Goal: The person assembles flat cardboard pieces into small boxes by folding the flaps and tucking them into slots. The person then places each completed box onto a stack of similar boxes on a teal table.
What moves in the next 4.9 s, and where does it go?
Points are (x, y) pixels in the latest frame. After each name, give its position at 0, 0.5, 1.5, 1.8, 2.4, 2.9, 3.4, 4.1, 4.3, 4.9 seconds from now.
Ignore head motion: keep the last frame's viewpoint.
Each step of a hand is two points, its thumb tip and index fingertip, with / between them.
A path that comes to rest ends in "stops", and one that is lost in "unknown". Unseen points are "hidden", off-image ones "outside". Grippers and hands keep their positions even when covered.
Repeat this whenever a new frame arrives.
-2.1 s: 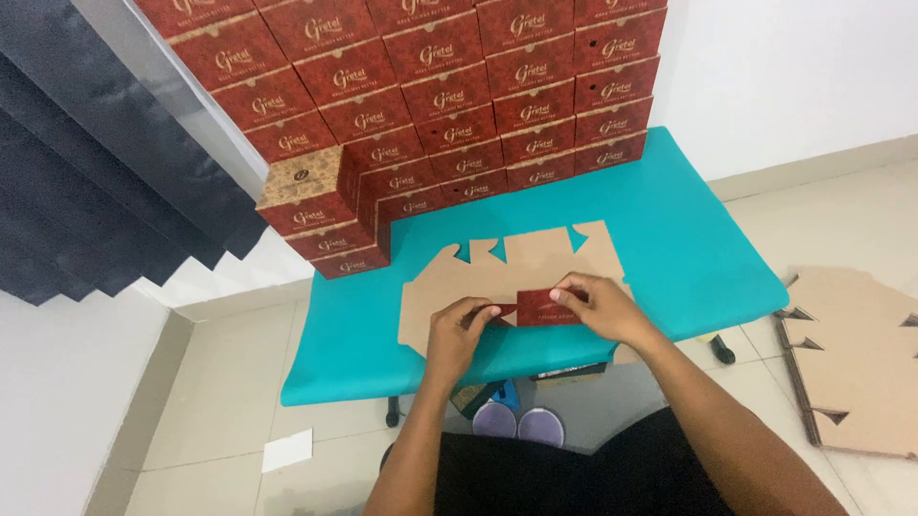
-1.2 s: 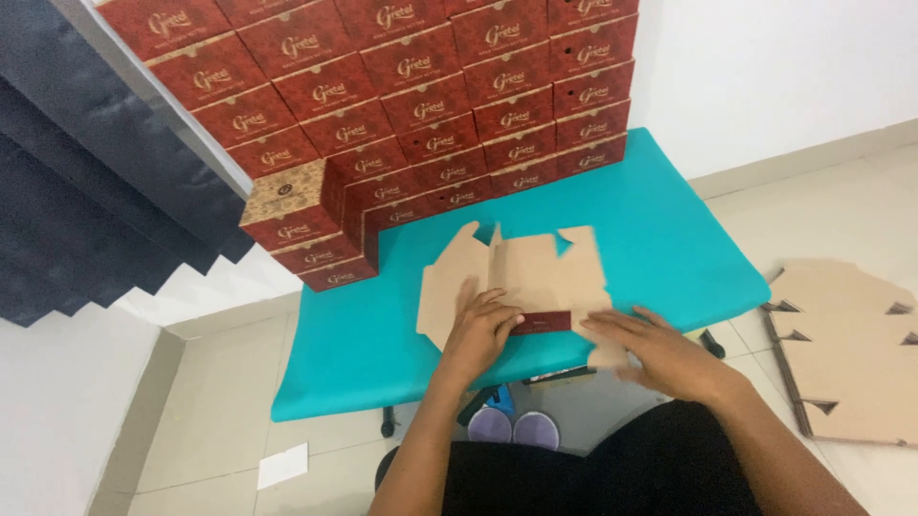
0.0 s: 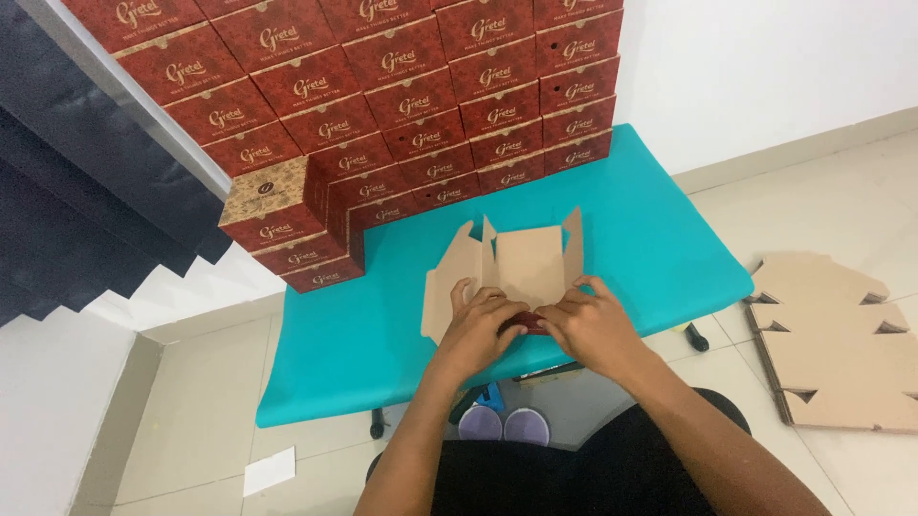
red and tan cardboard box: (516, 278) (522, 286) (487, 277) (484, 274) (488, 274) (482, 272) (467, 274) (451, 303) (448, 308) (449, 289)
left hand: (520, 326)/(531, 310) (484, 310)/(496, 287) (445, 313)/(446, 311) (458, 313)/(456, 303) (463, 312)/(468, 303) (463, 312)/(469, 306) (480, 326)/(480, 309) (384, 311)/(360, 315) (383, 276)/(383, 287) (401, 293)/(401, 286)
right hand: (545, 319)/(545, 316) (526, 326)/(524, 317) (486, 301)/(489, 310) (484, 299)/(479, 309) (518, 306)/(514, 312) (488, 306)/(485, 303) (502, 294)/(485, 289) (497, 279)/(496, 268) (497, 258)/(509, 253) (496, 260)/(494, 247)

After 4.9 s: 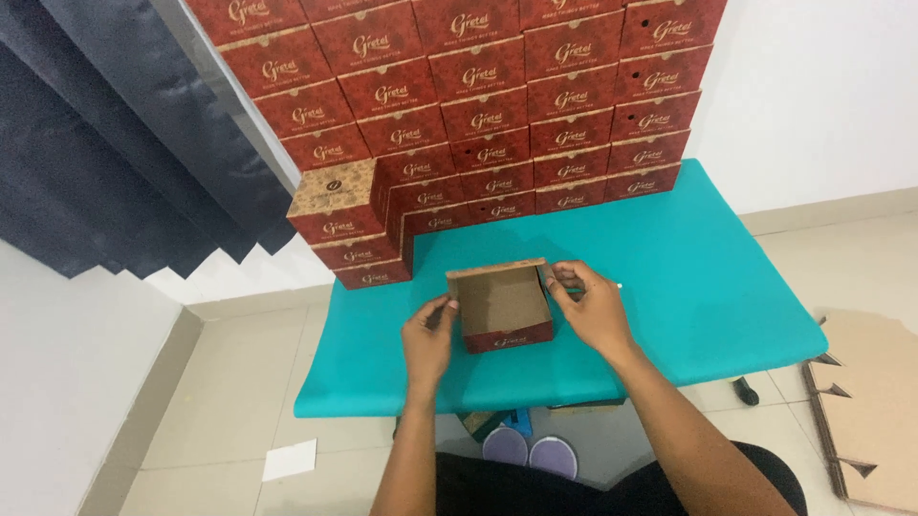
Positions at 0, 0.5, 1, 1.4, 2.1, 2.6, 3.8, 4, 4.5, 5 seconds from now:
red and tan cardboard box: (502, 305) (505, 305) (507, 301) (507, 300) (508, 290) (508, 287) (497, 289) (500, 289) (459, 253) (339, 169)
left hand: (453, 303)/(453, 296) (461, 319)/(464, 314) (471, 321)/(471, 299) (477, 334)/(479, 317) (472, 323)/(455, 295) (482, 329)/(456, 299) (482, 324)/(456, 298) (483, 324)/(455, 297) (428, 306)/(408, 275) (270, 169)/(276, 180)
right hand: (555, 283)/(553, 269) (553, 302)/(547, 287) (536, 314)/(525, 295) (542, 320)/(527, 304) (548, 309)/(539, 278) (547, 309)/(546, 280) (543, 308)/(540, 281) (545, 308)/(540, 280) (512, 291)/(510, 256) (339, 161)/(359, 151)

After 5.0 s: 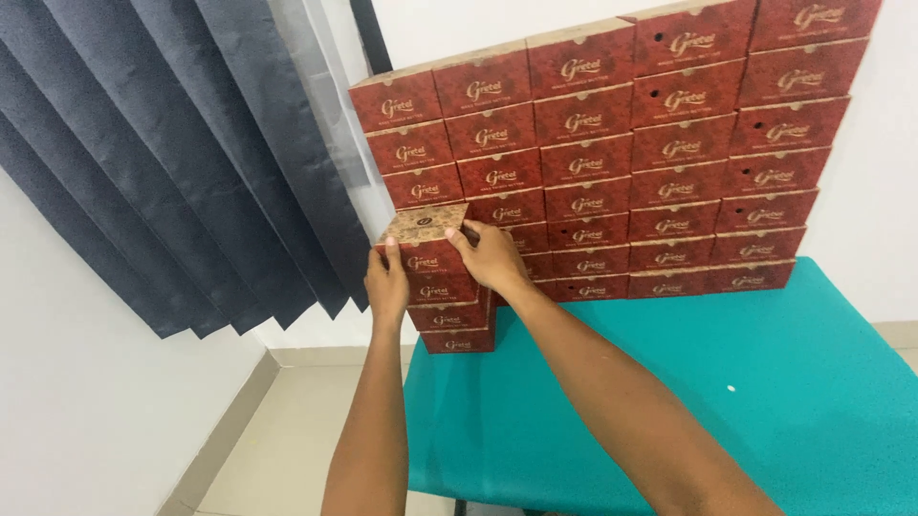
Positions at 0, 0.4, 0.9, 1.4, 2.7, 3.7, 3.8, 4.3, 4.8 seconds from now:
red and tan cardboard box: (429, 238) (429, 238) (408, 234) stops
left hand: (389, 235)/(388, 245) (385, 236)/(371, 240) (638, 399)/(604, 359) (734, 454)/(708, 410) outside outside outside outside outside
right hand: (450, 233)/(464, 225) (451, 237)/(467, 218) (681, 415)/(689, 386) (808, 451)/(808, 423) outside outside outside outside unknown

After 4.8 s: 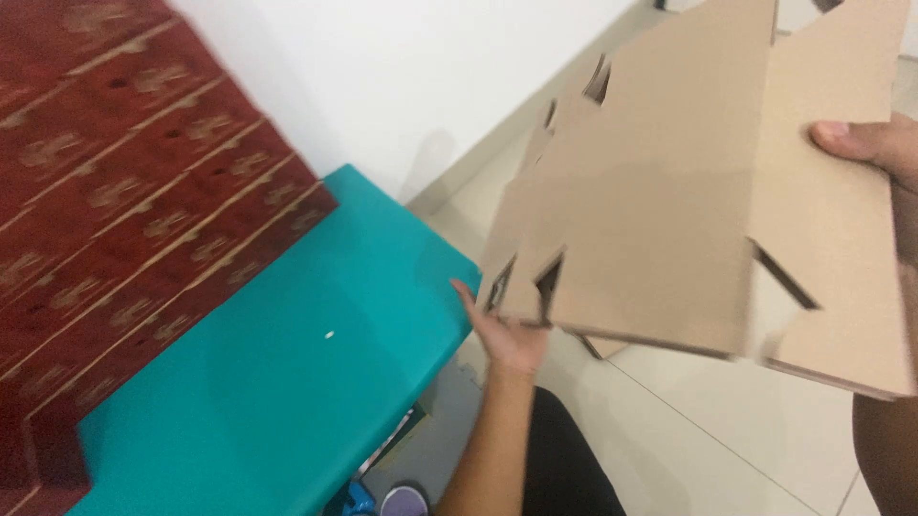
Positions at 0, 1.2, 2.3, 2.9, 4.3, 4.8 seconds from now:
bunch of flat cardboard blanks: (688, 201) (266, 392) (247, 404) (276, 433) stops
red and tan cardboard box: hidden (264, 387) (249, 397) (247, 399) (225, 415) (236, 404)
left hand: (455, 284)/(511, 246) (119, 471)/(98, 473) (211, 405)/(195, 391) (211, 410)/(199, 391) (232, 514)/(236, 480) (233, 494)/(228, 477)
right hand: (820, 137)/(759, 117) (301, 313)/(312, 279) (227, 404)/(231, 369) (224, 409)/(232, 371) (285, 393)/(280, 388) (287, 391)/(294, 386)

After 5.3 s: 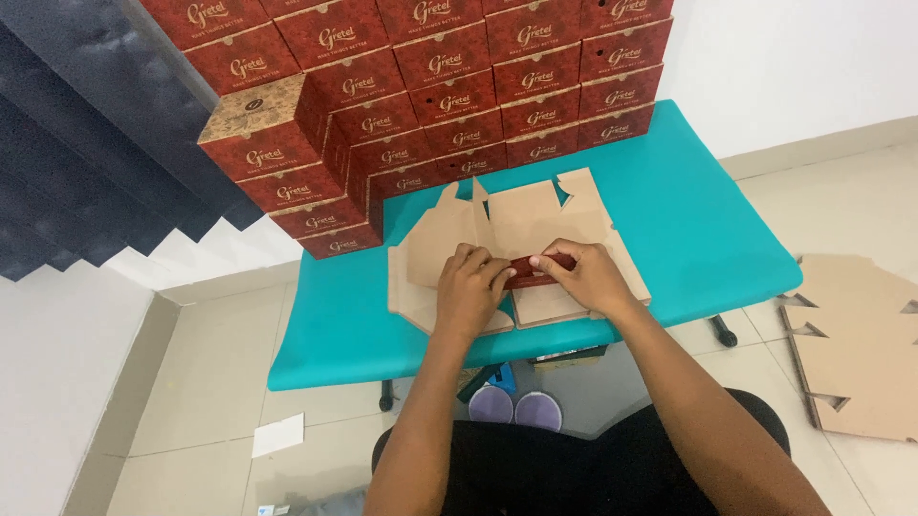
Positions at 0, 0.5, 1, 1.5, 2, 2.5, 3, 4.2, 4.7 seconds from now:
red and tan cardboard box: (514, 241) (525, 241) (524, 235) (519, 224) (520, 232) (519, 231) (522, 230) (522, 223) (526, 260)
left hand: (510, 270)/(507, 266) (515, 266)/(523, 261) (517, 263)/(520, 260) (510, 256)/(510, 253) (520, 258)/(523, 255) (518, 258)/(522, 254) (520, 260)/(528, 257) (489, 264)/(493, 248) (452, 246)/(466, 248)
right hand: (535, 257)/(536, 264) (604, 343)/(582, 259) (559, 256)/(554, 254) (567, 261)/(559, 251) (545, 255)/(542, 256) (549, 251)/(544, 248) (550, 249)/(547, 250) (507, 271)/(504, 262) (549, 285)/(541, 241)

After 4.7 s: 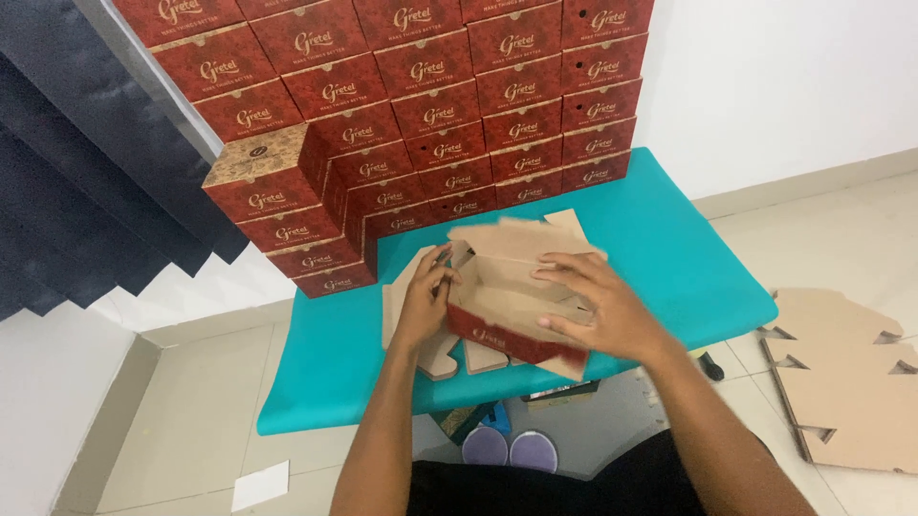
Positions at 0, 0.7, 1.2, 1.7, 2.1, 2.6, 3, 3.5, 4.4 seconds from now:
red and tan cardboard box: (519, 294) (512, 273) (503, 276) (499, 269) (497, 264) (504, 263) (503, 261) stops
left hand: (447, 281)/(460, 282) (506, 335)/(504, 319) (460, 332)/(462, 323) (456, 301)/(453, 300) (476, 308)/(477, 284) (483, 299)/(488, 293) (491, 305)/(494, 285) (491, 304)/(496, 289) (473, 289)/(444, 265)
right hand: (543, 317)/(535, 275) (538, 317)/(509, 294) (524, 299)/(525, 302) (503, 286)/(500, 296) (500, 291)/(484, 294) (536, 284)/(528, 276) (531, 277)/(530, 270) (528, 295)/(516, 289) (557, 271)/(556, 251)

